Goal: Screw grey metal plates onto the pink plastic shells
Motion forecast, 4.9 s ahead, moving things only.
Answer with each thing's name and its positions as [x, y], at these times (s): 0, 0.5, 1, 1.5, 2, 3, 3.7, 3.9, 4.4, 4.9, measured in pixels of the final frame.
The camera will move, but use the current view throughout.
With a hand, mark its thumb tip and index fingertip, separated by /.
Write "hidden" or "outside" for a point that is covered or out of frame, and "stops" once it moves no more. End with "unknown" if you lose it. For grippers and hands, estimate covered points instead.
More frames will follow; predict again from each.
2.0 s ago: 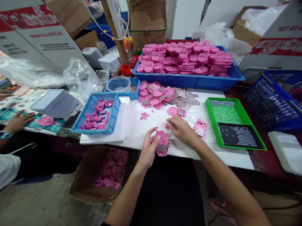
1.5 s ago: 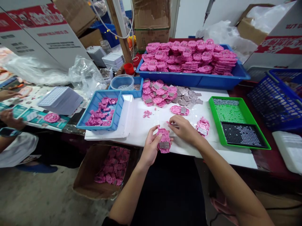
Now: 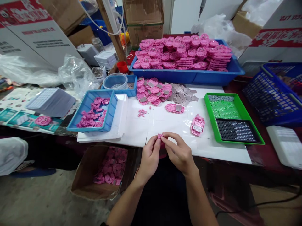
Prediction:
pink plastic shell with grey plate: [161, 146] [162, 142] [165, 146] [160, 146] [164, 143] [189, 129] [188, 122] stops
pink plastic shell with grey plate: [175, 109] [175, 109] [175, 109] [175, 109] [175, 109] [175, 109] [168, 113] [155, 133] [151, 135] [137, 130]
left hand: [160, 138]/[165, 137] [159, 146]/[162, 138] [161, 149]/[166, 144] [156, 146]/[161, 144] [163, 139]/[165, 135] [158, 126]/[159, 124] [152, 127]/[154, 121] [151, 129]/[150, 120] [155, 132]/[150, 126] [137, 123]/[132, 119]
right hand: [167, 144]/[160, 138] [165, 145]/[162, 139] [165, 148]/[162, 143] [161, 148]/[158, 144] [169, 144]/[166, 139] [194, 126]/[197, 119] [173, 117]/[168, 113] [162, 125]/[152, 120] [154, 108]/[150, 108] [150, 112]/[148, 111]

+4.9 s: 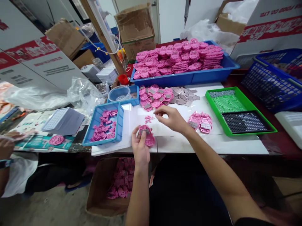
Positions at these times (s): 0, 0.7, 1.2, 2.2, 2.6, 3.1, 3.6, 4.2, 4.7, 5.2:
pink plastic shell with grey plate: [146, 136] [170, 145] [162, 146] [160, 148] [155, 148] [146, 148] [140, 146] [143, 146] [141, 143] [143, 152]
small pink plastic clip: hidden hidden hidden hidden hidden hidden hidden hidden [105, 108] [157, 122]
left hand: [145, 130]/[140, 127] [170, 143]/[165, 140] [160, 140]/[151, 138] [163, 143]/[162, 141] [162, 144]/[162, 141] [154, 143]/[150, 131] [151, 135]/[147, 126] [150, 135]/[149, 139] [147, 134]/[147, 131] [145, 143]/[144, 140]
right hand: [156, 117]/[154, 116] [175, 137]/[174, 134] [173, 137]/[172, 136] [164, 140]/[161, 139] [162, 140]/[158, 138] [156, 136]/[154, 139] [143, 128]/[148, 132] [107, 125]/[104, 127] [110, 107]/[108, 107] [160, 121]/[160, 121]

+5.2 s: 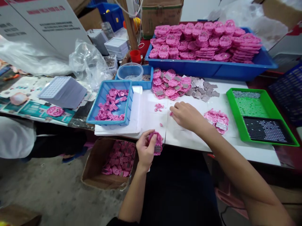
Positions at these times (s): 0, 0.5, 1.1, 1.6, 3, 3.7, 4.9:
pink plastic shell with grey plate: [156, 143] [157, 142] [155, 145] [156, 142] [163, 138] [165, 138] [165, 137]
small pink plastic clip: [171, 114] [173, 116] [174, 118] hidden [175, 120] [181, 123] [167, 129]
left hand: [156, 134]/[153, 130] [160, 131]/[156, 128] [157, 135]/[153, 132] [158, 133]/[155, 130] [164, 128]/[161, 129] [166, 127]/[163, 123] [162, 128]/[165, 124]
right hand: [174, 114]/[173, 113] [162, 124]/[161, 125] [147, 120]/[149, 122] [156, 117]/[154, 120] [174, 121]/[172, 118] [183, 125]/[180, 122] [170, 135]/[166, 129]

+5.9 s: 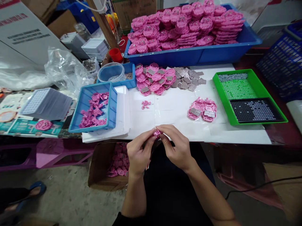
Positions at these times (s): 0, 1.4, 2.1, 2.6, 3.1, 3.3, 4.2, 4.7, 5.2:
pink plastic shell with grey plate: [157, 134] [165, 137] [165, 138] [167, 138] [167, 140] [167, 139] [184, 117] [190, 112] [190, 112]
left hand: [154, 136]/[155, 129] [159, 138]/[160, 137] [159, 138]/[160, 137] [159, 139]/[163, 137] [163, 141]/[167, 139] [163, 140]/[167, 139] [185, 109]/[183, 99] [162, 90]/[161, 88] [167, 124]/[170, 122]

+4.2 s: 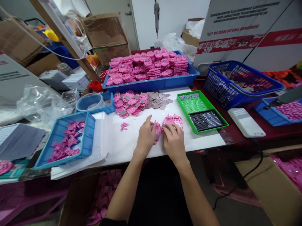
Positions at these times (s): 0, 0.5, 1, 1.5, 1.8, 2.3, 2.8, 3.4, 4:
pink plastic shell with grey plate: [156, 131] [160, 125] stops
pink plastic shell with grey plate: hidden hidden [147, 134] [148, 140] [127, 146] [122, 151] [128, 140] [134, 149] [141, 159]
left hand: [156, 124]/[153, 115] [136, 110]/[136, 108] [142, 140]/[145, 138] [149, 141]/[151, 131] [131, 143]/[130, 136] [117, 142]/[118, 138] [121, 137]/[120, 136] [135, 151]/[135, 149] [141, 159]/[143, 150]
right hand: [165, 133]/[161, 127] [175, 133]/[169, 127] [181, 131]/[176, 129] [155, 130]/[152, 129] [132, 120]/[127, 119] [133, 118]/[128, 120] [138, 133]/[135, 135] [147, 136]/[143, 138] [149, 147]/[146, 150]

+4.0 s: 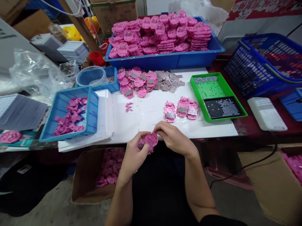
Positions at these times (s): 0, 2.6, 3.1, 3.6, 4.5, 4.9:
pink plastic shell with grey plate: [149, 142] [136, 138] [137, 142] [139, 135] [133, 139] [132, 139]
left hand: [148, 142]/[151, 134] [140, 131]/[139, 133] [138, 135]/[136, 137] [142, 129]/[143, 130] [138, 134]/[137, 132] [136, 135]/[136, 133]

